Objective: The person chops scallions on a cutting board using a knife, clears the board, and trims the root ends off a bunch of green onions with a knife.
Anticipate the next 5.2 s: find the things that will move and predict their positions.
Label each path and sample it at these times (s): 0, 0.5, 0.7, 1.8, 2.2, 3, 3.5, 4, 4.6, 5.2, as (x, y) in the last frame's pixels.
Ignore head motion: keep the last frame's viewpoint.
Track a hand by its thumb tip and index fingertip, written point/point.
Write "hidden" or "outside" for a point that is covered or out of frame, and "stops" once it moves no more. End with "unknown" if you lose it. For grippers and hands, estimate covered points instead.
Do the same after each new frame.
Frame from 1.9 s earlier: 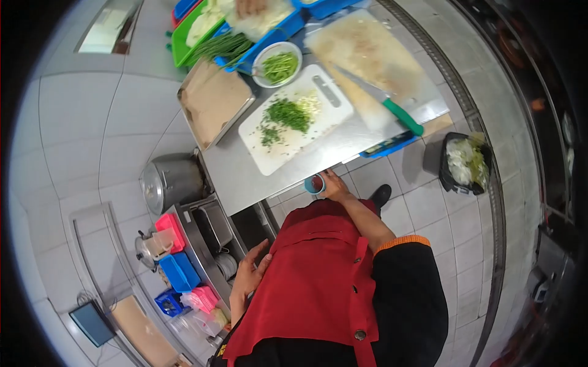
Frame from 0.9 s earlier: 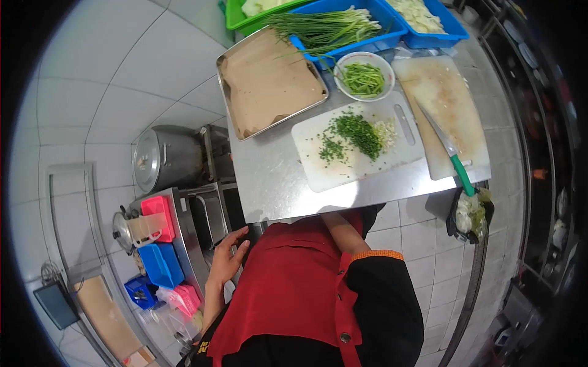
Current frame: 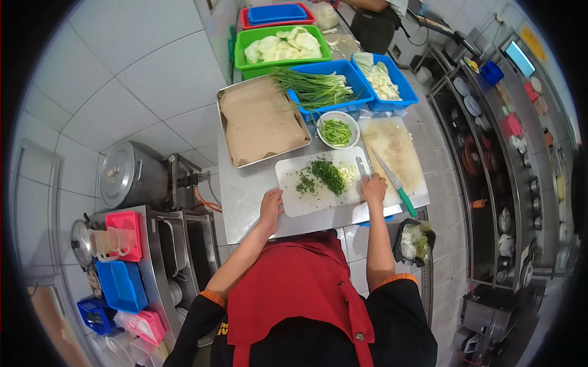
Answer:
white cutting board: (322, 182) (319, 191) (319, 136) (317, 118) (304, 207) (270, 175) stops
stained yellowish cutting board: (392, 156) (392, 156) (392, 156) (392, 156) (392, 156) (392, 156) (411, 159) (363, 205) (298, 217) (299, 217)
green-handled knife: (394, 182) (394, 182) (394, 182) (394, 182) (394, 182) (414, 165) (408, 190) (413, 171) (395, 209) (426, 221)
pile of chopped scallions: (325, 176) (321, 186) (323, 129) (256, 119) stops
left hand: (280, 190)/(278, 188) (264, 196)/(269, 191) (242, 164)/(248, 157) (233, 198)/(239, 195) (264, 206)/(264, 201) (383, 197)/(377, 200) (403, 197)/(393, 192) (311, 197)/(305, 194) (333, 242)/(329, 233) (355, 254)/(353, 248)
right hand: (364, 177)/(375, 175) (367, 186)/(365, 189) (379, 133)/(375, 131) (370, 110)/(371, 109) (354, 202)/(354, 202) (420, 181)/(423, 176) (410, 211)/(410, 210) (410, 195)/(409, 189) (381, 224)/(377, 218) (406, 234)/(403, 238)

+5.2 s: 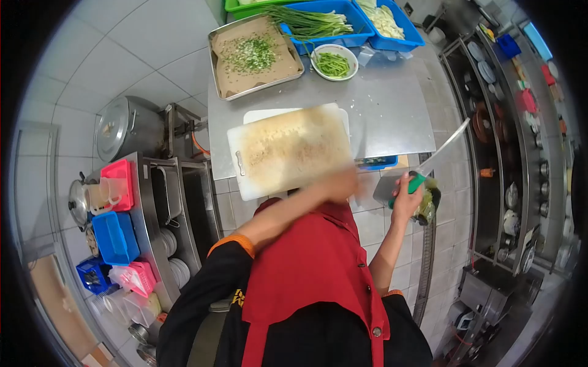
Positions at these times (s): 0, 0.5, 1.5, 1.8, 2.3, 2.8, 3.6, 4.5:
stained yellowish cutting board: (290, 150) (291, 150) (290, 136) (291, 138) (294, 132) stops
green-handled knife: (432, 163) (383, 131) (376, 132) stops
white bowl of cut green stalks: (334, 62) (334, 62) (334, 62) (334, 63) (387, 78) (410, 90) (397, 81) (397, 81)
bunch of green onions: (312, 21) (312, 21) (312, 21) (312, 21) (312, 21) (312, 21) (306, 27) (305, 38)
left hand: (351, 194)/(350, 188) (248, 180)/(238, 160) (249, 177)/(229, 138) (259, 173)/(235, 143) (334, 111)/(329, 101) (387, 112)/(384, 101) (298, 140)/(289, 138) (283, 138)/(278, 141)
right hand: (409, 174)/(405, 180) (374, 145)/(389, 137) (336, 145)/(348, 120) (349, 72)/(353, 72) (404, 89)/(400, 86) (418, 105)/(419, 102) (337, 20)/(330, 7) (340, 41)/(316, 19)

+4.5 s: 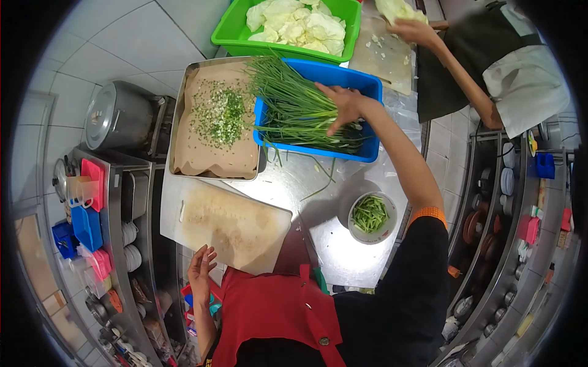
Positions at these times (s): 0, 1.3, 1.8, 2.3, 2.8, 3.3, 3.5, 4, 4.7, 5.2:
bunch of green onions: (299, 104) (301, 103) (305, 90) (326, 62) (179, 162) (211, 215) (200, 207) (189, 237) (268, 339) (290, 363)
left hand: (205, 255)/(206, 246) (212, 255)/(212, 246) (210, 256)/(211, 246) (252, 232)/(258, 217) (244, 268)/(241, 221) (221, 254)/(222, 237) (211, 244)/(207, 224) (162, 238)/(173, 228) (198, 328)/(213, 319) (234, 326)/(247, 316)
right hand: (332, 133)/(319, 86) (339, 117)/(328, 89) (346, 109)/(347, 103) (373, 94)/(355, 88) (240, 273)/(215, 233) (211, 259)/(205, 232) (203, 254)/(200, 224) (205, 289)/(203, 265) outside/(275, 362) (276, 366)/outside

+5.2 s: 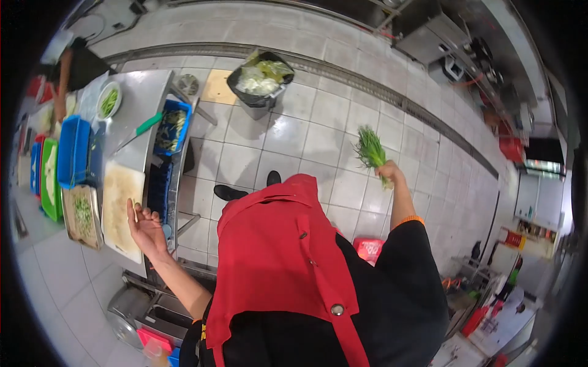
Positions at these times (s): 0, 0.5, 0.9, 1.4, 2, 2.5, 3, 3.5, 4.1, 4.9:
stained yellowish cutting board: (123, 209) (123, 209) (123, 209) (123, 209) (123, 209) (123, 209) (123, 209) (123, 209) (123, 209) (123, 186)
bunch of green onions: (373, 152) (392, 174) (364, 150) (261, 180) (99, 176) (54, 232) (107, 253) (104, 249) (103, 214) (97, 211)
left hand: (129, 211)/(129, 196) (133, 180)/(135, 167) (230, 156)/(225, 130) (252, 201)/(256, 171) (135, 233)/(130, 225) (123, 228)/(124, 230) (127, 229)/(125, 231) (127, 233)/(104, 222) (125, 229)/(108, 223) (110, 216)/(101, 195)
right hand: (376, 173)/(378, 172) (383, 191)/(386, 191) (361, 169)/(363, 164) (294, 183)/(285, 181) (123, 136)/(115, 130) (68, 196)/(63, 196) (124, 227)/(112, 224) (132, 225)/(108, 222) (120, 182)/(104, 192) (148, 135)/(148, 126)

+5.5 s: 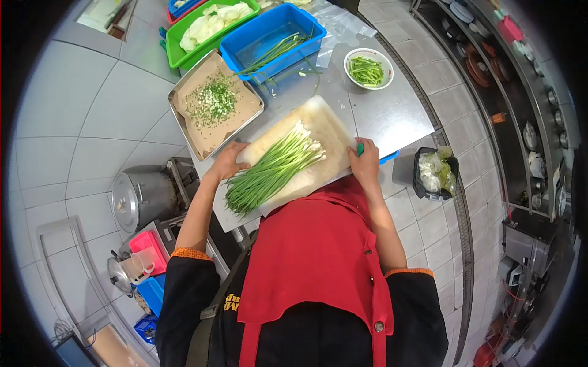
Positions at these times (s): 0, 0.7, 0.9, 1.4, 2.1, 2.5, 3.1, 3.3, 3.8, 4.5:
green-handled knife: (356, 133) (357, 143) (357, 146) (369, 168) (372, 133) (368, 131) (377, 131) (385, 129) (382, 131) (378, 133)
bunch of green onions: (273, 169) (269, 169) (268, 168) (273, 166) (277, 159) (279, 160) (282, 160) (282, 161) stops
left hand: (246, 167)/(249, 142) (319, 154)/(307, 124) (312, 148)/(307, 127) (322, 157)/(320, 152) (327, 158)/(323, 152) (327, 158)/(324, 151) (331, 157)/(329, 150) (332, 157)/(330, 150) (334, 159)/(331, 153) (334, 162)/(331, 157)
right hand: (350, 147)/(357, 139) (354, 154)/(359, 156) (357, 164)/(362, 162) (383, 182)/(383, 175) (388, 135)/(381, 132) (382, 133)/(375, 130) (391, 134)/(385, 130) (400, 128)/(395, 125) (395, 132)/(396, 129) (393, 133)/(393, 129)

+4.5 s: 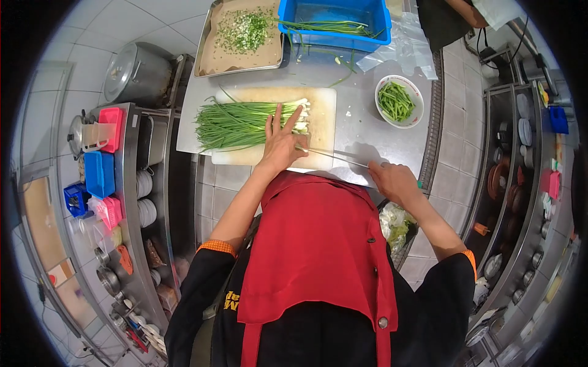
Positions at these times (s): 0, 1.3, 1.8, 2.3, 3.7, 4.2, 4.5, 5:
green-handled knife: (356, 162) (362, 158) (356, 154) (348, 144) (371, 148) (364, 148) (365, 149) (353, 140)
left hand: (303, 155)/(303, 149) (289, 131)/(293, 125) (292, 140)/(290, 135) (285, 141)/(287, 136) (288, 128)/(289, 124) (289, 133)/(294, 126) stops
right hand: (372, 172)/(375, 168) (377, 169)/(382, 167) (367, 162)/(371, 161) (362, 149)/(362, 147) (383, 156)/(386, 152) (376, 156)/(379, 152) (377, 156)/(380, 152) (365, 147)/(365, 144)

